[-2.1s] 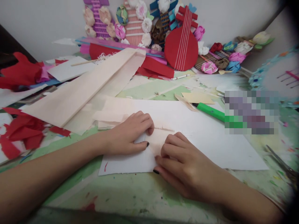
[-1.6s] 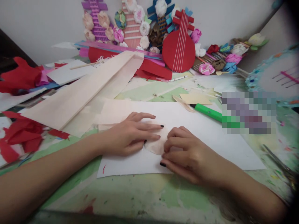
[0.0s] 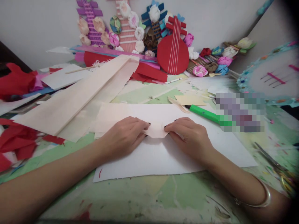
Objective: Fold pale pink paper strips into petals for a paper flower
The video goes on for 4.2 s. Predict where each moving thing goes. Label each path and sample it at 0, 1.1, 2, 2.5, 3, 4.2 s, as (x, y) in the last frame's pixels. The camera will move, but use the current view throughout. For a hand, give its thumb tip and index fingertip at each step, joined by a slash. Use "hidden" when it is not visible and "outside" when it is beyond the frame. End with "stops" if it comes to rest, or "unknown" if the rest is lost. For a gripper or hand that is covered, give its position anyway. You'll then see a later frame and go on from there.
left hand: (146, 134)/(150, 129) (144, 135)/(146, 139) (144, 135)/(144, 139) (144, 135)/(143, 139) (143, 136)/(143, 140) (143, 136)/(143, 137)
right hand: (172, 130)/(165, 132) (169, 137)/(164, 139) (167, 135)/(168, 138) (169, 137)/(168, 139) stops

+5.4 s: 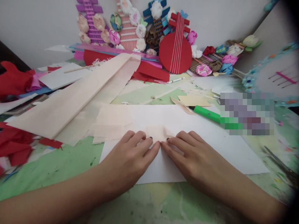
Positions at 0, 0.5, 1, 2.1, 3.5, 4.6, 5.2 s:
small pale pink paper piece: (157, 134) (158, 136) (158, 136) (158, 134) (155, 136) (156, 127) (163, 135)
left hand: (149, 153)/(157, 145) (149, 150)/(151, 147) (145, 151)/(145, 150) (148, 148)/(155, 145) (137, 144)/(138, 149) (162, 163)/(165, 128) (151, 137)/(157, 137)
right hand: (171, 155)/(162, 145) (175, 153)/(171, 154) (172, 158)/(177, 161) (168, 156)/(161, 149) (174, 151)/(175, 160) (165, 152)/(161, 149) (180, 143)/(175, 147)

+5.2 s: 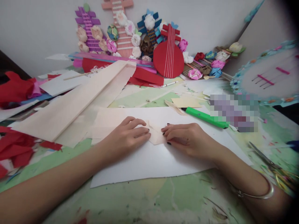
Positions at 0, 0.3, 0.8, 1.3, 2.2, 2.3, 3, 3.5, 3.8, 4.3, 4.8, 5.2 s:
small pale pink paper piece: (156, 134) (153, 134) (152, 134) (151, 134) (153, 132) stops
left hand: (145, 137)/(150, 137) (146, 135)/(147, 137) (146, 139)/(146, 138) (143, 138)/(146, 140) (142, 132)/(150, 130) (142, 131)/(148, 130) (142, 132)/(145, 134) (141, 133)/(142, 135) stops
right hand: (171, 141)/(167, 145) (164, 147)/(160, 140) (160, 137)/(158, 140) (164, 140)/(159, 140) (163, 137)/(160, 134) (162, 140)/(160, 133) (165, 132)/(160, 135) (164, 134)/(163, 135) (164, 133)/(163, 134) (165, 133)/(165, 135) stops

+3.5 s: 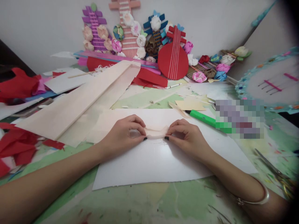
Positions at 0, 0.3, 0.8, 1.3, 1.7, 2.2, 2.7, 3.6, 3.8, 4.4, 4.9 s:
left hand: (144, 135)/(146, 137) (145, 135)/(145, 138) (146, 134)/(144, 137) (146, 133)/(144, 137) (146, 133)/(144, 137) (145, 134)/(144, 137) (144, 133)/(142, 137) (148, 139)/(154, 140) (147, 139)/(153, 140) (140, 138)/(142, 143) (142, 139)/(150, 138)
right hand: (168, 137)/(167, 138) (167, 136)/(167, 137) (168, 136)/(168, 138) (169, 136)/(168, 138) (168, 136)/(168, 139) (170, 137)/(164, 137) (170, 141)/(162, 143) (169, 144)/(159, 142) (171, 144)/(163, 145) (174, 143)/(168, 147) (174, 140)/(168, 142)

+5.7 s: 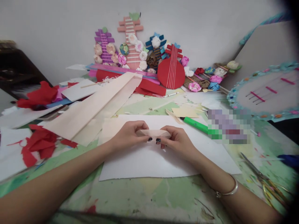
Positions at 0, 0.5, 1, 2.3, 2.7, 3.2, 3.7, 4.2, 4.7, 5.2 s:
small pale pink paper piece: (154, 133) (161, 132) (160, 134) (160, 134) (160, 137) (159, 132) (158, 128) (164, 138) (164, 137) (163, 134)
left hand: (151, 138)/(147, 136) (158, 135)/(156, 136) (156, 133)/(158, 131) (150, 131)/(153, 132) (156, 133)/(151, 128) (161, 135)/(157, 129) (162, 137)/(159, 140) (165, 142)/(162, 143) (163, 137)/(159, 136) (160, 137)/(153, 136)
right hand: (158, 140)/(157, 138) (164, 135)/(163, 135) (166, 135)/(163, 134) (175, 142)/(171, 137) (172, 138)/(169, 139) (163, 140)/(163, 132) (162, 139)/(163, 130) (167, 139)/(166, 127) (168, 137)/(171, 131) (169, 135)/(174, 132)

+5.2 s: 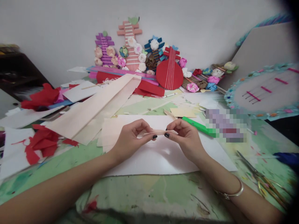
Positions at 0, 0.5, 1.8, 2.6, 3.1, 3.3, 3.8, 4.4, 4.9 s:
small pale pink paper piece: (160, 133) (160, 132) (162, 133) (161, 133) (164, 134) (160, 139) (159, 136) (157, 137) (157, 134)
left hand: (157, 135)/(150, 135) (155, 132)/(146, 132) (152, 136)/(159, 134) (151, 136)/(159, 135) (152, 136)/(160, 136) (155, 140)/(162, 140) (153, 135)/(154, 134) (154, 138)/(154, 132) (155, 138)/(151, 130)
right hand: (166, 133)/(170, 130) (168, 131)/(171, 129) (169, 131)/(173, 131) (168, 131)/(171, 126) (165, 135)/(167, 125) (162, 138)/(160, 137) (165, 136)/(164, 135) (163, 137)/(161, 137) (165, 135)/(163, 136)

